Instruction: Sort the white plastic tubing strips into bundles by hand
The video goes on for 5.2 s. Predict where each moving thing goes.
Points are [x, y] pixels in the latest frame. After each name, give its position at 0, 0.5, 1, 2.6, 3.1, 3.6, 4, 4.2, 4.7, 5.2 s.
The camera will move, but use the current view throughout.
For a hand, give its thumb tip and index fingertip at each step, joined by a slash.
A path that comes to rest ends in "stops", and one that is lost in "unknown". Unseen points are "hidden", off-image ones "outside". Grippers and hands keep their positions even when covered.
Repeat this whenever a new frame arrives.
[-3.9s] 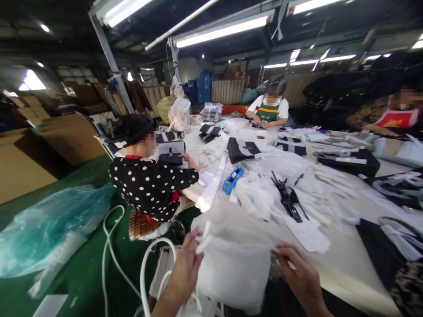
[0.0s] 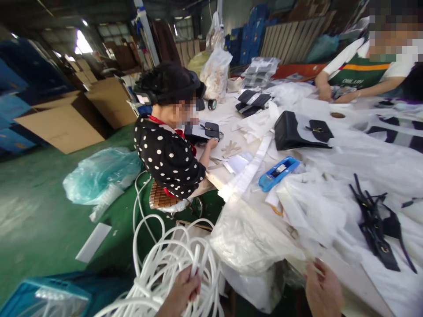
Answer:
long coiled white plastic tubing: [169, 273] [143, 312] outside outside outside outside outside outside outside outside
bundle of short white tubing strips: [196, 262] [182, 301] outside outside outside outside outside outside outside outside
left hand: [202, 274]/[198, 284] outside outside outside outside/[123, 288] outside outside outside outside/[119, 297] unknown

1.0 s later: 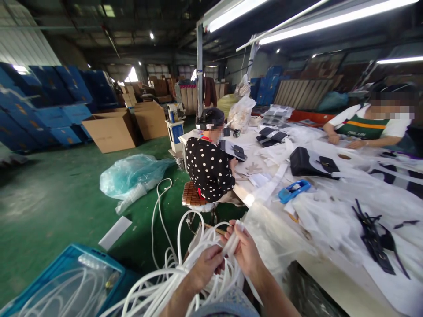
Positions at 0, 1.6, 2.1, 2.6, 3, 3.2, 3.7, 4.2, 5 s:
long coiled white plastic tubing: [182, 282] [201, 268] [181, 280] [184, 286] [179, 285] [177, 283] [176, 287] [182, 286] [192, 284]
bundle of short white tubing strips: [233, 240] [247, 243] [214, 237] [235, 237] [233, 235] [233, 237] [214, 237] [221, 242] [245, 245]
left hand: [228, 252]/[226, 263] [185, 217]/[190, 226] [198, 220]/[213, 217] [217, 255]/[218, 261] [220, 246]/[218, 257] [213, 237]/[209, 249] [195, 224]/[209, 221] unknown
right hand: [234, 223]/[232, 225] [239, 225]/[237, 229] [204, 238]/[205, 240] [233, 219]/[234, 218] [234, 217]/[233, 217] [234, 218]/[233, 219] [207, 237]/[208, 239] [211, 235]/[210, 235] [234, 230]/[236, 232]

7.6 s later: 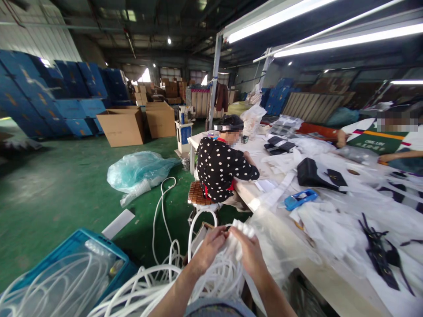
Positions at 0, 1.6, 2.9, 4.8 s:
long coiled white plastic tubing: [185, 284] hidden [184, 271] [186, 272]
bundle of short white tubing strips: [239, 239] [243, 238] [229, 240] [229, 240]
right hand: [229, 228]/[230, 231] [236, 225]/[236, 227] [217, 239]/[217, 235] [219, 241]/[217, 233]

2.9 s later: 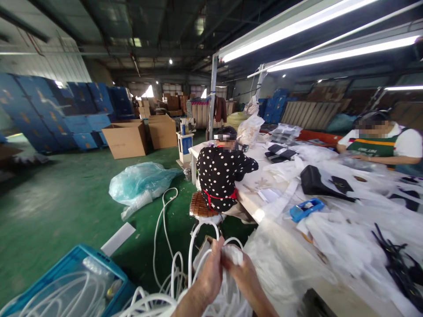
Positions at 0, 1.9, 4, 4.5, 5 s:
translucent white plastic bag: [278, 260] [278, 260] [278, 260] [293, 263] [293, 266]
long coiled white plastic tubing: [185, 291] [187, 292] [254, 239] stops
bundle of short white tubing strips: [233, 255] [232, 255] [347, 286] [325, 256] hidden
left hand: [218, 237]/[233, 241] [220, 234]/[229, 230] [284, 238]/[292, 235] [283, 250]/[291, 257] [282, 251]/[290, 258]
right hand: [219, 254]/[220, 250] [222, 256]/[220, 248] [338, 274]/[334, 273] [312, 244]/[311, 241] unknown

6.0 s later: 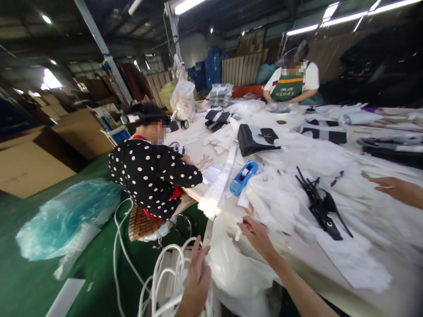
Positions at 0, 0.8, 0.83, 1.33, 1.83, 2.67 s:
long coiled white plastic tubing: [173, 282] outside outside outside outside outside
small bundle of short white tubing strips: [239, 233] outside outside outside outside outside
left hand: [206, 266]/[209, 246] outside/[161, 280] outside/[158, 280] outside outside outside
right hand: [239, 224]/[241, 228] outside outside outside outside outside

